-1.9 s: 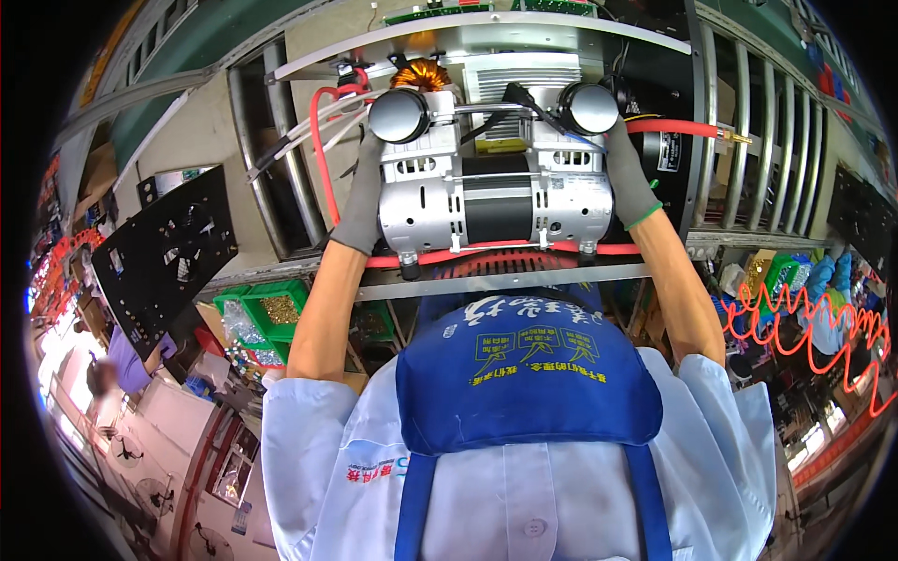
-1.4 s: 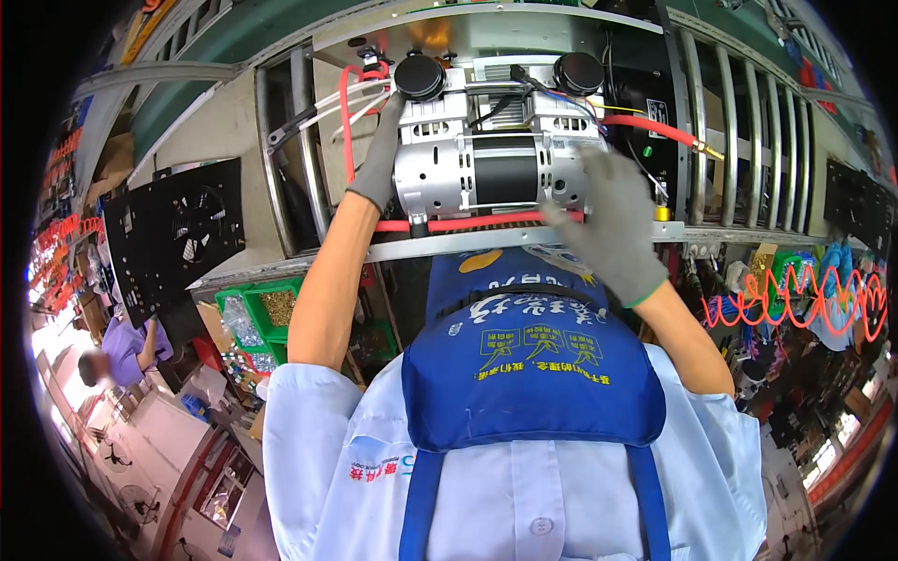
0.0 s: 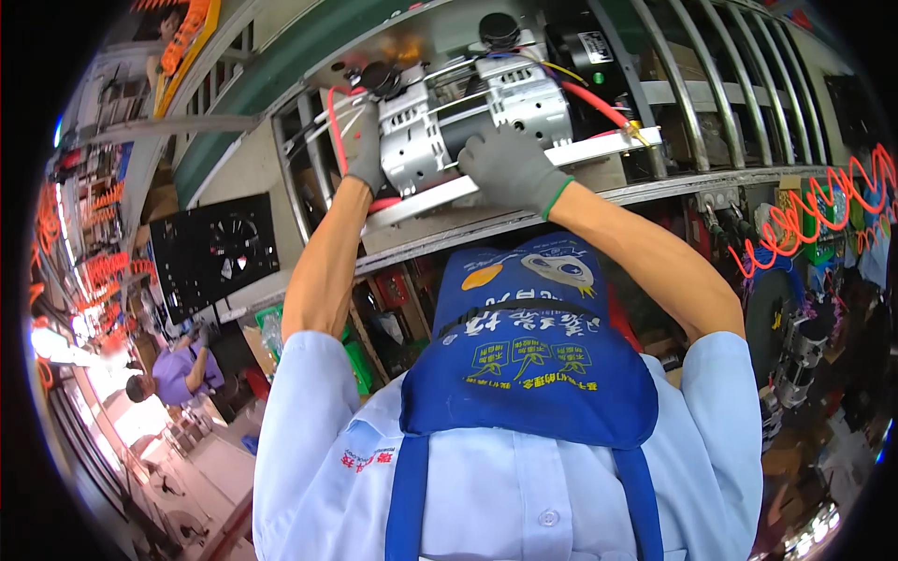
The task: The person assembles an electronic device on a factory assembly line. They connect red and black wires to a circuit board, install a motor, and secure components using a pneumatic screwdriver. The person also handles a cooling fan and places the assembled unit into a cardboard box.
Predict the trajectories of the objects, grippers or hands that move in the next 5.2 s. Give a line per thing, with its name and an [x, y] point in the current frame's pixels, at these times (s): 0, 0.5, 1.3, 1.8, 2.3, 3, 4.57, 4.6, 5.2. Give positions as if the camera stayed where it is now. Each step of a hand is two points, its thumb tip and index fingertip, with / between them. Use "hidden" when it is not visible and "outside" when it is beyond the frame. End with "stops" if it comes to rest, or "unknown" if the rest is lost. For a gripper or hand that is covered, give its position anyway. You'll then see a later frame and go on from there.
pneumatic screwdriver: hidden hidden hidden hidden hidden hidden [539, 288] [534, 286] [564, 303]
left hand: [368, 102]/[396, 103] [371, 102]/[404, 107] [487, 187]/[447, 154] [500, 183]/[456, 155] [449, 204]/[409, 188] [317, 363]/[312, 366] [306, 354]/[307, 352] [303, 350]/[305, 346] [515, 217]/[530, 219]
right hand: [483, 173]/[479, 159] [471, 181]/[476, 164] [713, 245]/[722, 227] [745, 237]/[753, 229] [707, 246]/[712, 238] [582, 292]/[586, 289] [543, 313]/[553, 302] [539, 313]/[550, 300] [557, 338]/[573, 316]

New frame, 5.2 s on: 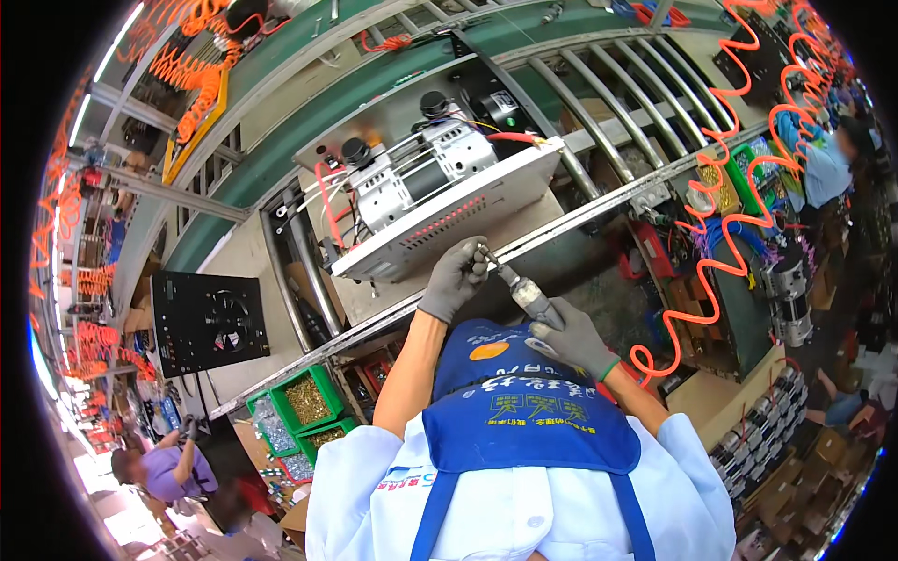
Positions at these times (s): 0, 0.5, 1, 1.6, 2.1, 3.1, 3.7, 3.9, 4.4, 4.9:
pneumatic screwdriver: [530, 297] [552, 274] [539, 244] [537, 247] [529, 241] [536, 265] [534, 256] [533, 253] [529, 250] [526, 294]
left hand: [470, 241]/[483, 241] [503, 223]/[521, 221] [498, 199]/[513, 197] [499, 200]/[513, 199] [492, 239]/[502, 234] [503, 219]/[511, 221] [503, 210]/[514, 211] [502, 207]/[513, 211] [500, 250]/[501, 243] [465, 250]/[476, 245]
right hand: [534, 331]/[543, 311] [559, 299]/[560, 299] [536, 265]/[545, 262] [536, 266]/[544, 260] [526, 260]/[535, 260] [535, 285]/[547, 279] [529, 274]/[540, 269] [529, 271]/[540, 266] [526, 267]/[538, 266] [532, 317]/[539, 308]

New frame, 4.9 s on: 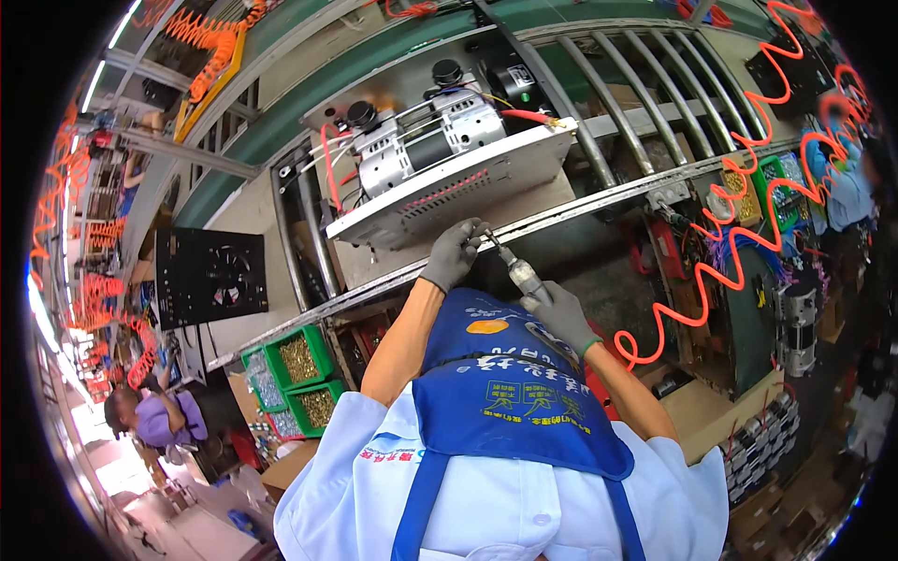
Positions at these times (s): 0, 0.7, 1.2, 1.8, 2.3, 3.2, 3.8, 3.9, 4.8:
pneumatic screwdriver: [523, 276] [458, 286] [439, 282] [439, 284] [438, 280] [431, 274] [430, 294] [430, 291] [425, 273]
left hand: [467, 224]/[478, 220] [423, 242]/[433, 245] [421, 233]/[430, 237] [418, 234]/[428, 235] [419, 232]/[427, 230] [402, 244]/[414, 241] [406, 238]/[415, 246] [406, 233]/[418, 238] [397, 225]/[417, 224]
right hand: [526, 302]/[536, 293] [460, 309]/[472, 300] [433, 304]/[451, 295] [433, 308]/[452, 297] [430, 301]/[449, 291] [423, 297]/[441, 292] [427, 323]/[439, 318] [426, 317]/[438, 312] [415, 296]/[435, 292]

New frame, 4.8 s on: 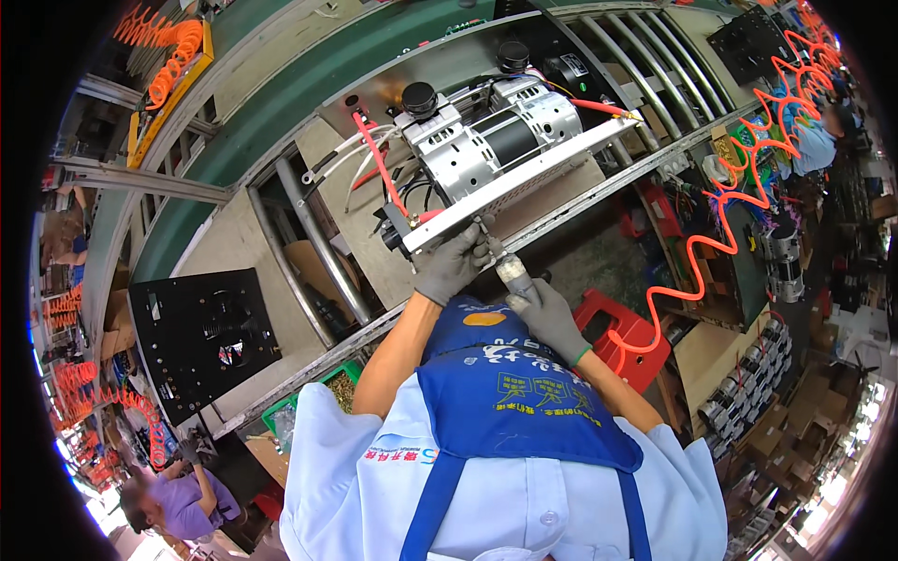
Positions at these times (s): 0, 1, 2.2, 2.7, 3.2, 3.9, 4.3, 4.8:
pneumatic screwdriver: [514, 273] [510, 274] [610, 214] [609, 213] [603, 217] [593, 218] [593, 218] [650, 241]
left hand: [473, 225]/[491, 221] [479, 235]/[488, 234] [582, 169]/[593, 175] [581, 169]/[587, 180] [575, 185]/[582, 192] [567, 184]/[570, 193] [564, 184]/[565, 192] [541, 201]/[545, 209]
right hand: [512, 300]/[523, 291] [512, 296]/[520, 287] [614, 237]/[615, 233] [614, 234]/[616, 227] [611, 239]/[612, 235] [598, 241]/[602, 233] [595, 238]/[601, 234] [656, 258]/[658, 256]

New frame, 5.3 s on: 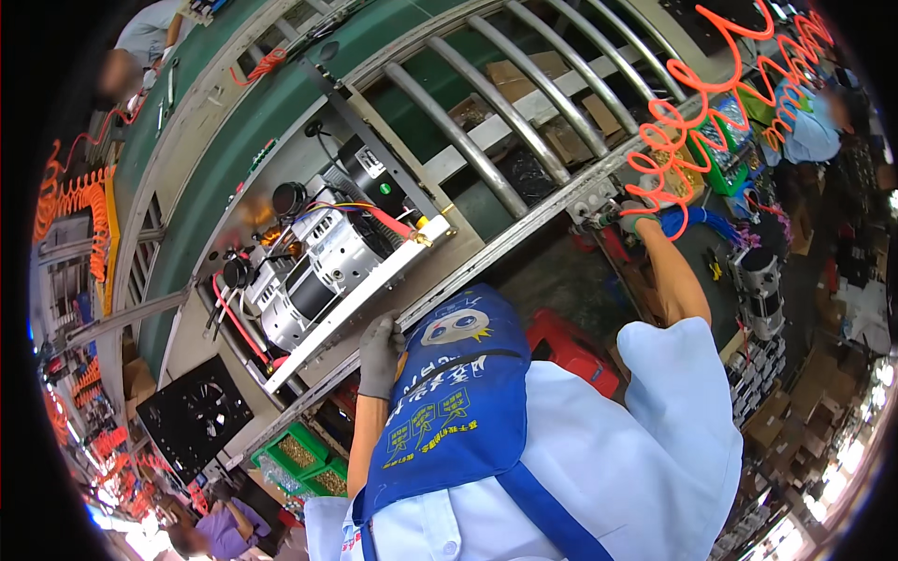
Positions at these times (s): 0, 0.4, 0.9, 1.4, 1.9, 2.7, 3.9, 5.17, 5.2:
metal chassis with circuit boards and black panel: [312, 245] [312, 245] [312, 245] [312, 245] [312, 245] [312, 245] [312, 245] [312, 226] [310, 229]
multicolored wire bundle with white connector: [334, 205] [334, 205] [349, 205] [362, 199] [296, 180] [324, 166] [325, 166] hidden hidden
left hand: [387, 318]/[398, 314] [379, 308]/[382, 300] [342, 217]/[341, 207] [353, 199]/[349, 192] [286, 202]/[287, 190] [299, 185]/[306, 188] [320, 186]/[327, 186] [284, 364]/[272, 373] [284, 362]/[271, 371]
right hand: [616, 225]/[620, 209] [613, 233]/[617, 214] [453, 289]/[461, 281] [363, 186]/[355, 203] [310, 161]/[306, 179] [340, 137]/[336, 143] [327, 140]/[340, 140] [327, 49]/[324, 43] [329, 46]/[323, 40]

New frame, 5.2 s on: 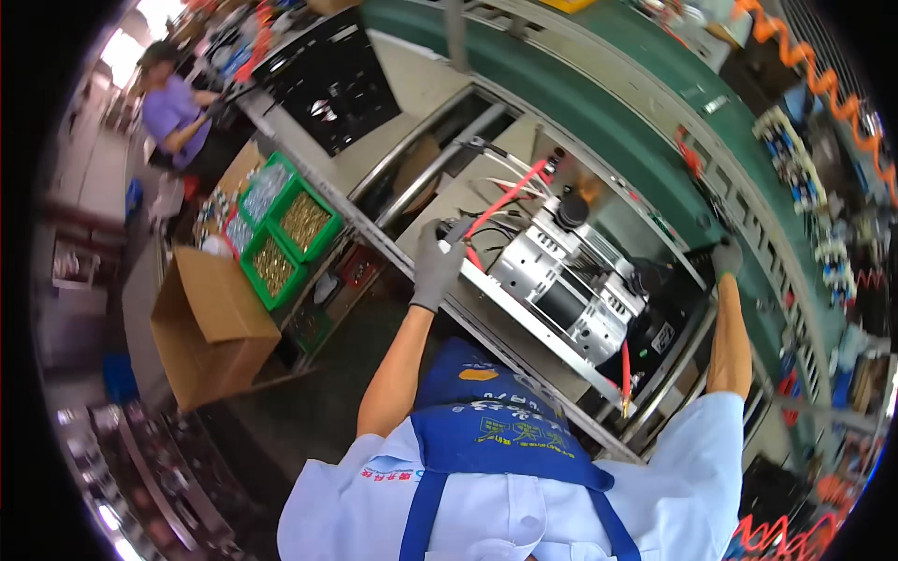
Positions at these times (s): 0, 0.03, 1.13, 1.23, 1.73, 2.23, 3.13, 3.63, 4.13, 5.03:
silver twin-head compressor motor: [570, 290] [566, 291] [532, 328] [535, 330] [499, 360] [502, 306] [509, 236] [542, 278] hidden hidden
metal chassis with circuit boards and black panel: [596, 266] [594, 265] [583, 268] [586, 268] [561, 303] [580, 278] [582, 245] [598, 269] [581, 285] [598, 221]
multicolored wire bundle with white connector: hidden hidden [661, 327] [660, 335] [632, 383] [617, 389] [552, 327] [552, 311] [501, 311] [563, 129]
left hand: [454, 246]/[432, 225] [458, 245]/[435, 224] [413, 336]/[411, 318] [421, 337]/[417, 317] [409, 339]/[407, 327] [440, 245]/[447, 242] [467, 227]/[472, 223] [548, 375]/[551, 347] [436, 312]/[454, 302] [540, 79]/[540, 85]
right hand: [717, 239]/[719, 231] [719, 240]/[721, 230] [741, 329]/[752, 310] [741, 338]/[753, 321] [719, 400]/[735, 386] [688, 425]/[713, 437] [621, 400]/[658, 398] [658, 342]/[646, 323] [564, 401]/[562, 385] [494, 295]/[501, 294]

